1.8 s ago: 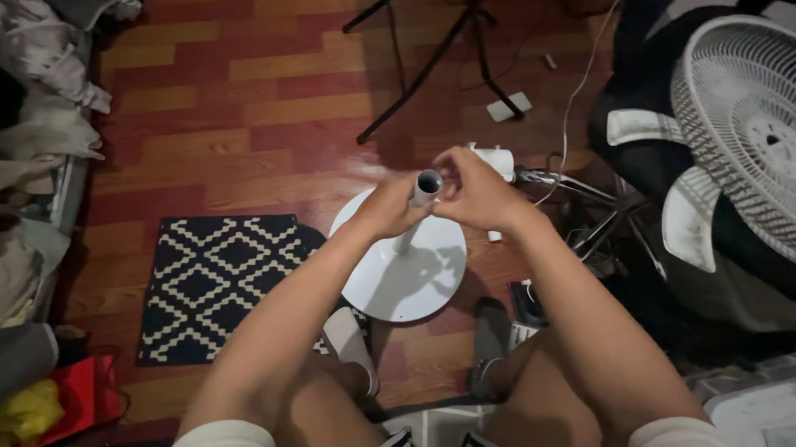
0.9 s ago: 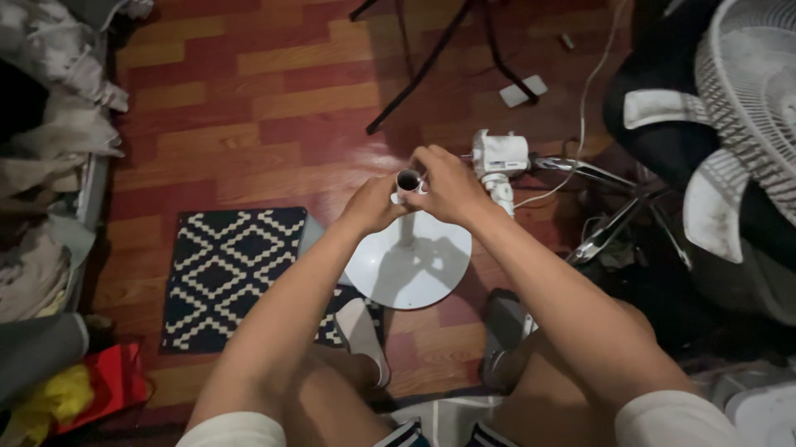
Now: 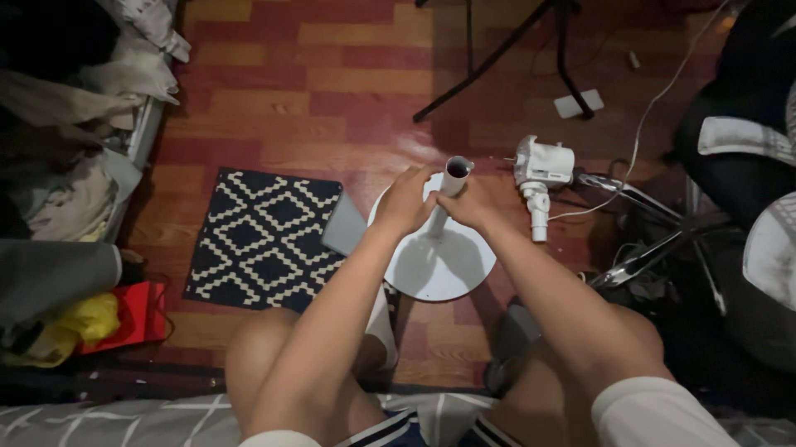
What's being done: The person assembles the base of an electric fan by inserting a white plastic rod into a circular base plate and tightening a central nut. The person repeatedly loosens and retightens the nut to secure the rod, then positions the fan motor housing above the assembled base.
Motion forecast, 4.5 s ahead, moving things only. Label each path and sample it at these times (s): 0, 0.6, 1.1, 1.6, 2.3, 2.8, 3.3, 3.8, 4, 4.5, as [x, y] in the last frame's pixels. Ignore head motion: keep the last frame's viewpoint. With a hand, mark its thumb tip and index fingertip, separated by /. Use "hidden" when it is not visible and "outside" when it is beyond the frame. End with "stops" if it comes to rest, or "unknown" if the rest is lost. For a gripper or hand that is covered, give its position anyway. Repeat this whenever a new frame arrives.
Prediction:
white tubular fan pole: [448, 197] [490, 189] [527, 194] [539, 198] [526, 212] [533, 212] [535, 213] [544, 215] [543, 216] [546, 223]
round white fan base plate: [434, 235] [439, 224] [452, 216] [453, 221] [414, 218] [428, 217] [442, 218] [447, 217] stops
left hand: [435, 196]/[438, 171] [418, 203]/[423, 186] [401, 228]/[390, 197] [398, 214]/[388, 206] [387, 188]/[366, 168] [427, 186]/[406, 158] [452, 194]/[422, 167] [452, 191]/[425, 164] [453, 189]/[430, 163] [460, 179]/[434, 163]
right hand: [433, 196]/[441, 190] [486, 179]/[492, 179] [534, 187]/[531, 185] [543, 190]/[541, 175] [555, 200]/[542, 202] [537, 202]/[542, 221] [479, 217]/[473, 195] [486, 226]/[483, 207] [488, 223]/[479, 208] [488, 223]/[480, 213]

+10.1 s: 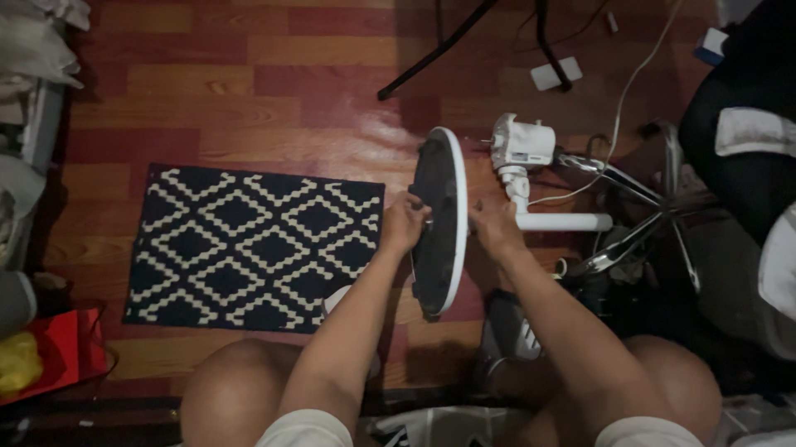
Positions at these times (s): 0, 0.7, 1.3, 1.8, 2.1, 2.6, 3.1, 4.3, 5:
left hand: [428, 208]/[419, 203] [424, 229]/[417, 217] [418, 220]/[430, 208] [422, 211]/[409, 207] [418, 218]/[422, 216] [423, 225]/[415, 216] [430, 222]/[430, 214] [431, 223]/[428, 228] [431, 226]/[429, 216]

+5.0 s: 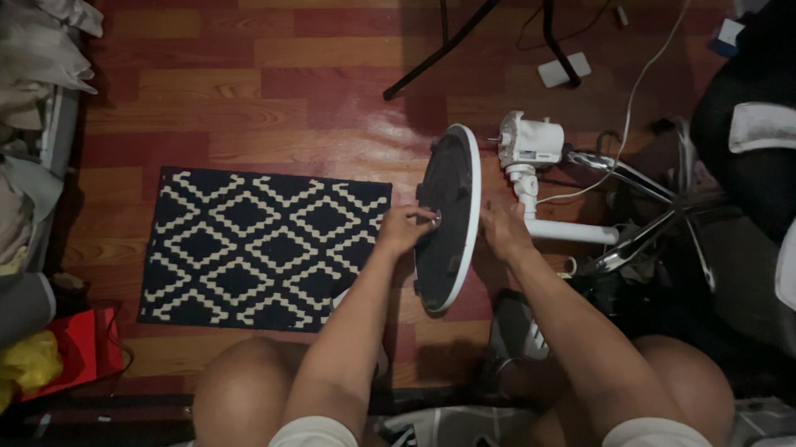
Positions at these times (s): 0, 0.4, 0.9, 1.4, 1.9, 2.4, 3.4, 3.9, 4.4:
metal locking bolt with washer: [434, 219] [430, 222] [434, 218] [431, 218] [433, 220] [426, 220] [424, 216] [410, 217] [378, 232]
left hand: [435, 224]/[433, 214] [430, 209]/[418, 206] [431, 224]/[429, 211] [426, 214]/[430, 211] [434, 209]/[430, 208] [421, 213]/[416, 212] [421, 214]/[423, 216] [405, 215]/[407, 216] [369, 235]/[372, 234]

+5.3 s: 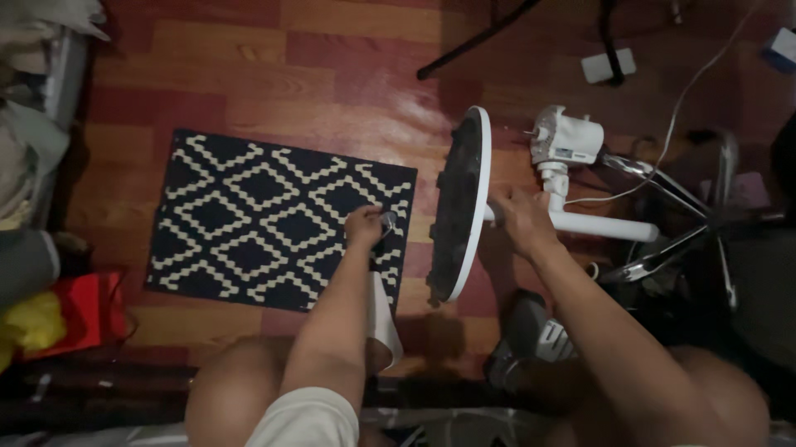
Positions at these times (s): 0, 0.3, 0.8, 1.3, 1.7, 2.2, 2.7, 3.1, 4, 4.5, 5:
white tubular fan pole: [567, 222] [558, 222] [551, 222] [549, 227] [540, 223] [542, 232] [539, 239] [534, 241] stops
round white fan base plate: [461, 205] [451, 208] [437, 223] [434, 215] [424, 214] [425, 216] [425, 215] [425, 214] stops
left hand: [376, 213]/[379, 208] [419, 164]/[432, 155] [429, 225]/[408, 212] [413, 209]/[390, 200] [402, 206]/[385, 174] [396, 207]/[379, 187] [391, 205]/[374, 188] [386, 201]/[370, 185] [385, 199]/[376, 176] [384, 197]/[374, 176] [383, 194]/[371, 171]
right hand: [499, 219]/[487, 195] [489, 211]/[482, 201] [468, 209]/[464, 201] [463, 223]/[463, 198] [491, 226]/[497, 208] [492, 232]/[500, 217] [493, 237]/[495, 224] [489, 237]/[489, 222] [488, 235]/[492, 224] [481, 236]/[488, 226] [486, 244]/[491, 228]

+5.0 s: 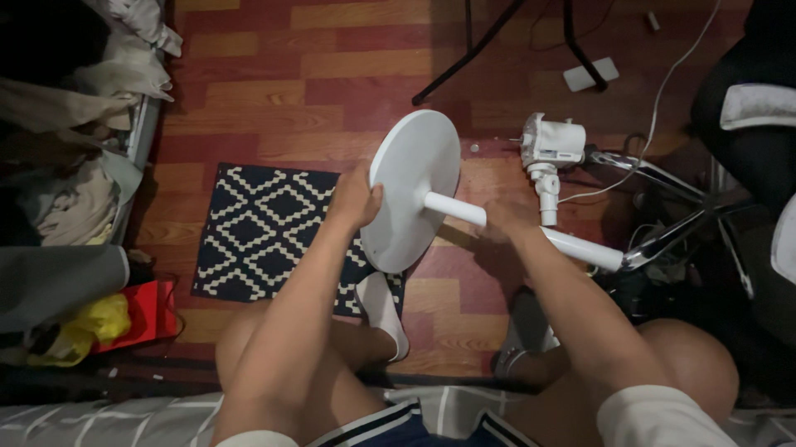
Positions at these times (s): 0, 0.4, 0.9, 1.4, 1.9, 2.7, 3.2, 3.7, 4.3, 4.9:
white tubular fan pole: [524, 230] [526, 231] [562, 232] [553, 209] [514, 201] [494, 198] [494, 195] [502, 193] [516, 158] [492, 155]
round white fan base plate: [412, 191] [412, 193] [446, 220] [463, 225] [470, 226] [473, 229] stops
left hand: [380, 186]/[371, 169] [379, 186]/[370, 169] [398, 208]/[392, 202] [406, 217]/[399, 214] [407, 228]/[395, 215] [416, 241]/[407, 224] [426, 242]/[422, 221] [437, 246]/[421, 214] [444, 228]/[436, 203] [428, 197]/[425, 165]
right hand: [481, 234]/[487, 221] [481, 232]/[486, 220] [518, 238]/[516, 222] [507, 208]/[505, 212] [455, 222]/[452, 215] [486, 208]/[495, 189] [483, 199]/[494, 184] [496, 197]/[501, 183] [509, 166]/[520, 148] [487, 160]/[496, 134]

